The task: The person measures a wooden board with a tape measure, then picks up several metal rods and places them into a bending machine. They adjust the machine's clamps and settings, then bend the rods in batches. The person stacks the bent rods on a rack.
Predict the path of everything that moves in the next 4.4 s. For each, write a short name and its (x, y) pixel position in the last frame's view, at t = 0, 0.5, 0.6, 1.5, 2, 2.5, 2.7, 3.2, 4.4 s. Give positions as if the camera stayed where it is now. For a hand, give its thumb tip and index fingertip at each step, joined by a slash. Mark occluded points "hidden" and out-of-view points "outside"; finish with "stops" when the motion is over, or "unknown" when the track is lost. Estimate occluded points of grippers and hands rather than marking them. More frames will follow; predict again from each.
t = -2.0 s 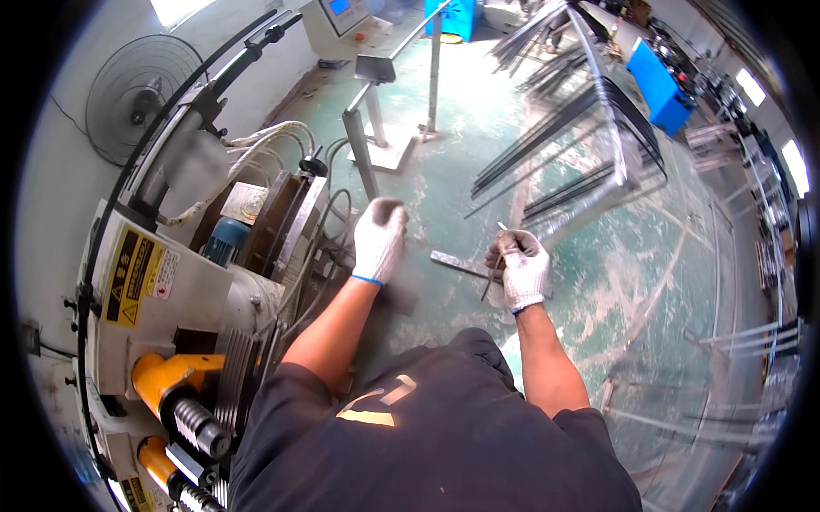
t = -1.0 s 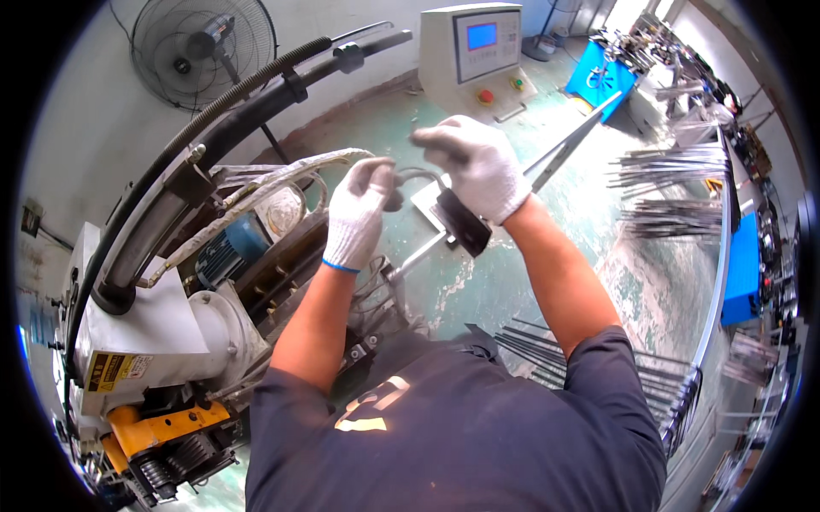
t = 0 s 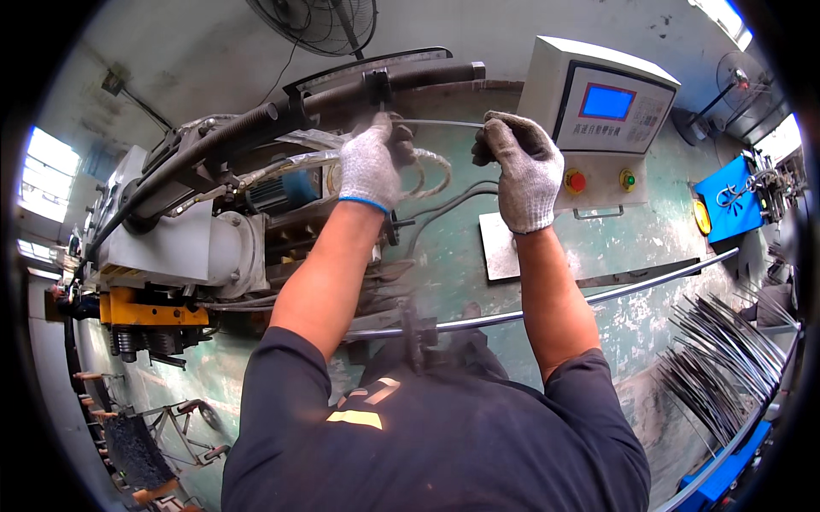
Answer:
L-shaped metal hex key: (438, 123) (444, 116) (442, 112) (414, 113) (404, 117) (380, 130) (372, 135) (352, 148) (358, 217)
left hand: (381, 114)/(392, 117) (390, 106)/(400, 110) (390, 104)/(401, 107) (392, 104)/(401, 108) (398, 106)/(409, 111) (384, 108)/(387, 118) (386, 110)/(389, 120) (378, 109)/(384, 119) (363, 166)/(372, 183)
right hand: (491, 128)/(488, 120) (488, 114)/(485, 109) (488, 105)/(485, 102) (483, 63)/(458, 115) (434, 68)/(411, 121) (270, 153)/(301, 160) (277, 167)/(311, 172) (436, 116)/(453, 107) (393, 82)/(391, 76)

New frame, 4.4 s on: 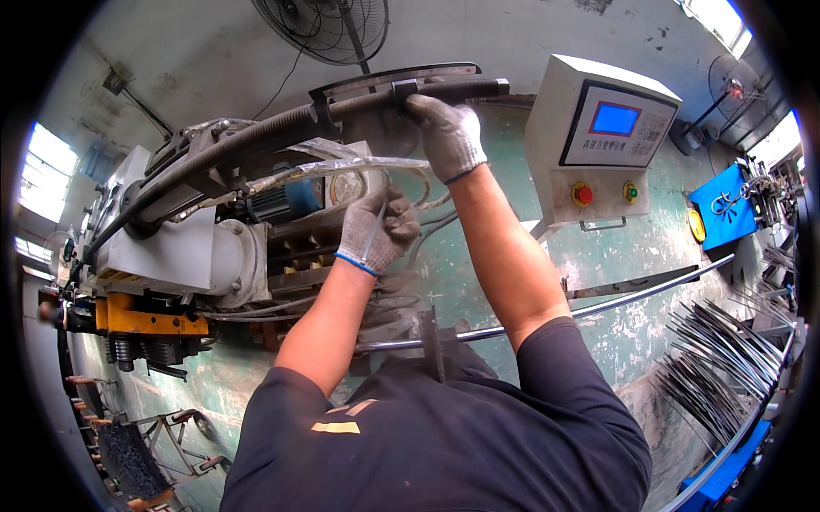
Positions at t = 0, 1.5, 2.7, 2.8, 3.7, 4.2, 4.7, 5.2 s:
L-shaped metal hex key: (375, 228) (452, 224) (421, 213) (427, 217) (752, 274) (745, 215) (713, 183) (672, 125)
left hand: (381, 177)/(390, 195) (395, 178)/(416, 173) (420, 334)/(400, 314) (413, 334)/(394, 312) (639, 319)/(636, 320) (697, 253)/(692, 252) (703, 252)/(704, 255) (707, 192)/(703, 195)
right hand: (418, 94)/(414, 88) (424, 207)/(419, 189) (438, 252)/(437, 245) (443, 256)/(444, 248) (747, 260)/(752, 255) (742, 214)/(743, 200) (715, 176)/(708, 157) (674, 123)/(667, 120)

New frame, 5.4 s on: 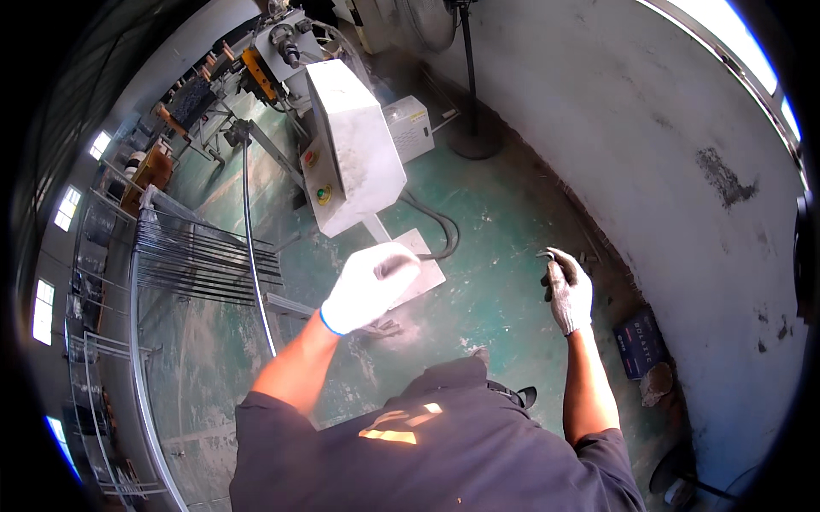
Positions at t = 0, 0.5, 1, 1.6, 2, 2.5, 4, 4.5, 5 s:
L-shaped metal hex key: (548, 266) (576, 204) (456, 100) (379, 82) (325, 66) (305, 67) (297, 77) (284, 109) (307, 69)
left hand: (416, 270)/(417, 267) (393, 33)/(389, 37) (318, 14)/(297, 22) (295, 54)/(273, 70) (289, 61)/(285, 69) (282, 65)/(278, 71) (282, 62)/(276, 74) (287, 61)/(283, 71) (287, 59)/(282, 68)
right hand: (555, 266)/(553, 255) (577, 194)/(575, 197) (456, 94)/(454, 98) (376, 80)/(374, 83) (330, 63)/(328, 69) (307, 67)/(305, 67) (303, 78)/(304, 81) (289, 106)/(283, 118) (310, 69)/(307, 72)

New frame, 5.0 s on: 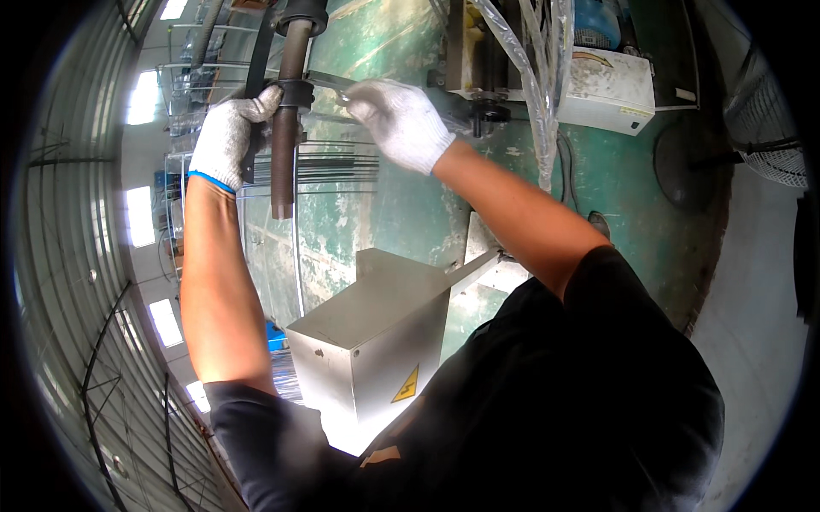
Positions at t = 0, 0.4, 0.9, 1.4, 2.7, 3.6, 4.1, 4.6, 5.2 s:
L-shaped metal hex key: (343, 97) (330, 101) (329, 101) (329, 100) (335, 109) (340, 94) (352, 74) (341, 56) (321, 61)
right hand: (348, 108)/(348, 95) (333, 109)/(332, 100) (342, 108)/(328, 97) (336, 101)/(328, 97) (340, 98)/(345, 98) (346, 108)/(325, 100) (356, 102)/(336, 96) (338, 93)/(330, 96) (337, 91)/(324, 100)

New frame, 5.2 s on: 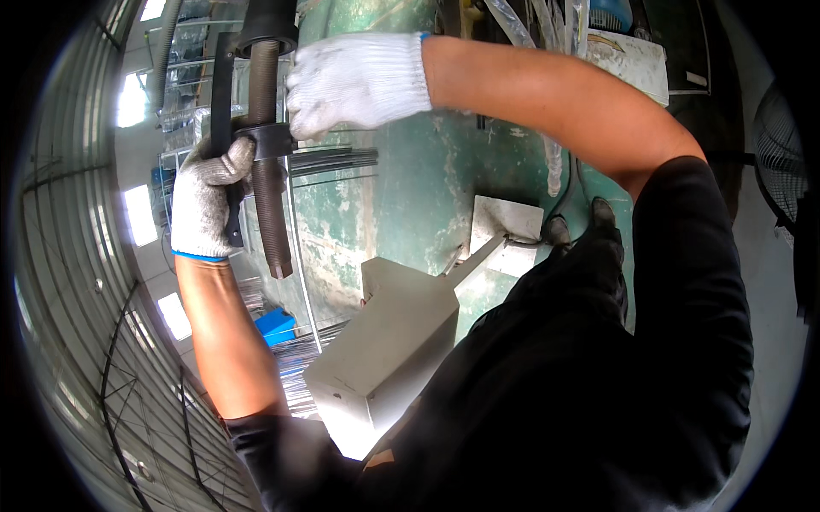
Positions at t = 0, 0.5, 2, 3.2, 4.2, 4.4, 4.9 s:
L-shaped metal hex key: (297, 83) (288, 82) (326, 94) (296, 94) (306, 136) (304, 130) (306, 136)
right hand: (321, 117)/(307, 129) (315, 127)/(312, 122) (332, 132)/(319, 89) (299, 72)/(290, 66) (330, 141)/(311, 132) (332, 133)/(307, 125) (323, 140)/(311, 127)

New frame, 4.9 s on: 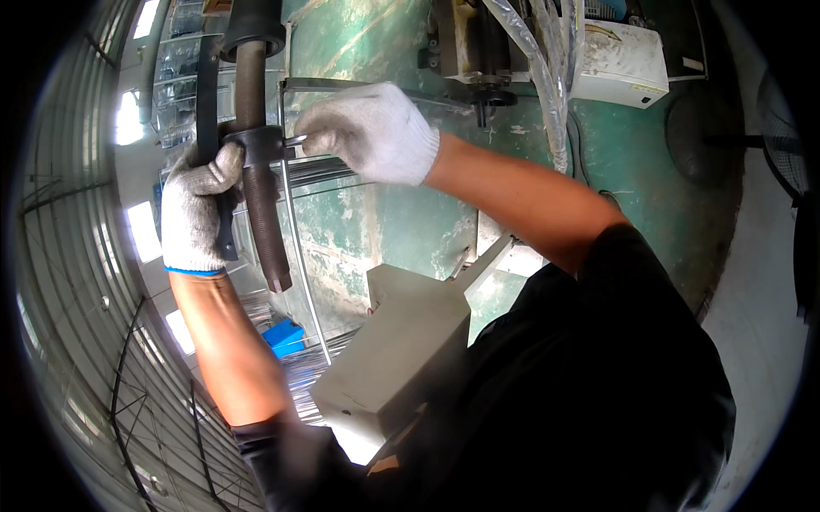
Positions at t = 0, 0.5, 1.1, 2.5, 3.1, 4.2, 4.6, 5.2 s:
L-shaped metal hex key: (300, 140) (322, 138) (326, 126) hidden hidden hidden hidden hidden
left hand: (240, 140)/(248, 129) (245, 144)/(250, 128) (244, 125)/(248, 122) (256, 417)/(248, 395) (393, 463)/(389, 458) (347, 375)/(347, 371) (355, 357)/(355, 354) (339, 295)/(340, 291)
right hand: (318, 143)/(304, 129) (328, 127)/(345, 123) (338, 138)/(345, 137) (467, 129)/(479, 110) (497, 341)/(503, 325) (351, 362)/(353, 358) (357, 366)/(362, 362) (361, 376)/(368, 372)

